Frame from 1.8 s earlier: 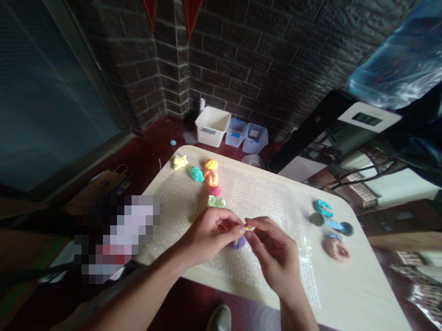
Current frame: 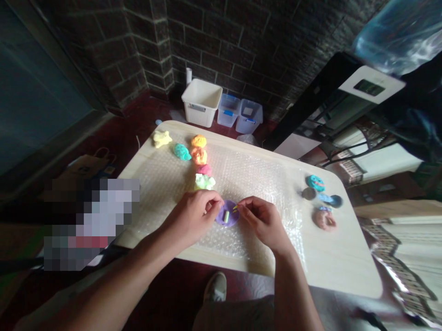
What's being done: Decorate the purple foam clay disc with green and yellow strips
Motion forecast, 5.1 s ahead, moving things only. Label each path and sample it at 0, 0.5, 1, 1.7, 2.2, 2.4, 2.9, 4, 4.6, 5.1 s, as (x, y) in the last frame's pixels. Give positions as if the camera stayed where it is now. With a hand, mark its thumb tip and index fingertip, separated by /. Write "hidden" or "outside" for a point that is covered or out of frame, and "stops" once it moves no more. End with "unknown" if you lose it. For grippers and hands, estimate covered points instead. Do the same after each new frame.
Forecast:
left hand: (223, 203)/(224, 209) (222, 209)/(227, 215) (219, 207)/(223, 214) (220, 208)/(223, 215) (220, 208)/(224, 215) (220, 208)/(223, 214) (220, 209)/(223, 216) stops

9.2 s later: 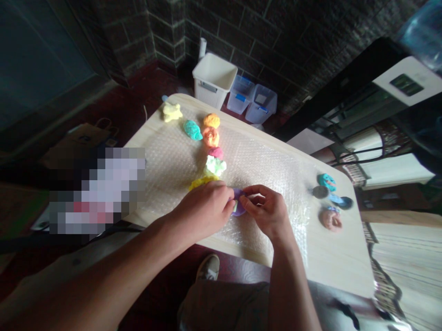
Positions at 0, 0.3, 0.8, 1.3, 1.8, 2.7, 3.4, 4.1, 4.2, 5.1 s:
left hand: (232, 199)/(230, 206) (232, 199)/(231, 205) (232, 199)/(230, 206) (232, 198)/(231, 206) (232, 198)/(231, 206) (232, 198)/(230, 206) (232, 199)/(231, 208) (231, 202)/(235, 203) (230, 203)/(235, 200) (222, 203)/(232, 205)
right hand: (240, 198)/(242, 195) (240, 196)/(242, 195) (241, 196)/(243, 195) (241, 195)/(243, 195) (242, 195)/(243, 196) (246, 194)/(244, 197) (245, 193)/(245, 195) (254, 197)/(250, 196) (253, 199)/(248, 198) (249, 199)/(243, 204)

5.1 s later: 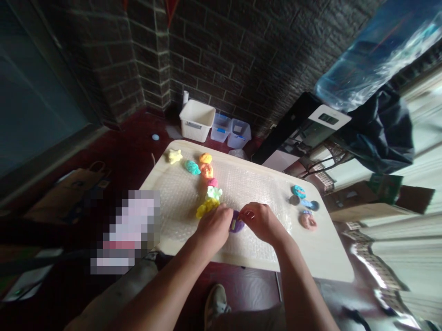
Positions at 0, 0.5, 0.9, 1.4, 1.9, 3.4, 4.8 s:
left hand: (224, 222)/(232, 222) (225, 218)/(231, 220) (223, 222)/(231, 221) (224, 223)/(233, 222) (225, 221)/(234, 221) (254, 213)/(250, 220) (252, 214)/(251, 219)
right hand: (244, 215)/(240, 220) (242, 212)/(240, 219) (242, 214)/(238, 218) (244, 214)/(240, 219) (245, 208)/(244, 209) (251, 216)/(247, 214) (252, 214)/(250, 217)

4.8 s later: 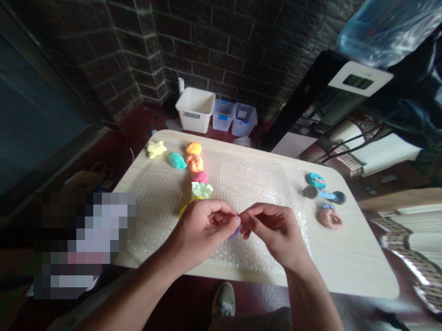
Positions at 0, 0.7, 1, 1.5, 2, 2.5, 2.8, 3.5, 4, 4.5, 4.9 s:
right hand: (241, 220)/(240, 223) (240, 231)/(237, 224) (239, 229)/(237, 224) (240, 230)/(240, 225) (242, 228)/(241, 220) (244, 225)/(242, 225) (242, 225)/(243, 228) (243, 221)/(246, 228) (244, 220)/(245, 223) (246, 215)/(244, 223) (243, 218)/(244, 227)

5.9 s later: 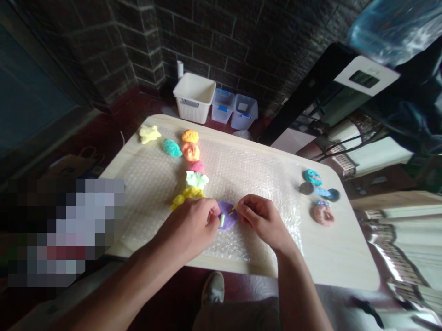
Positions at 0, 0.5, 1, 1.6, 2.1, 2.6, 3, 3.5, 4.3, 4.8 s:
left hand: (212, 216)/(219, 220) (213, 215)/(219, 218) (212, 216)/(220, 217) (214, 218)/(227, 211) (215, 218)/(226, 210) stops
right hand: (235, 203)/(238, 213) (230, 208)/(233, 215) (231, 208)/(233, 215) (232, 208)/(233, 213) (231, 207)/(235, 209) (223, 209)/(230, 206) (224, 207)/(230, 208) (229, 205)/(233, 212) (225, 213)/(232, 210) (227, 213)/(232, 210)

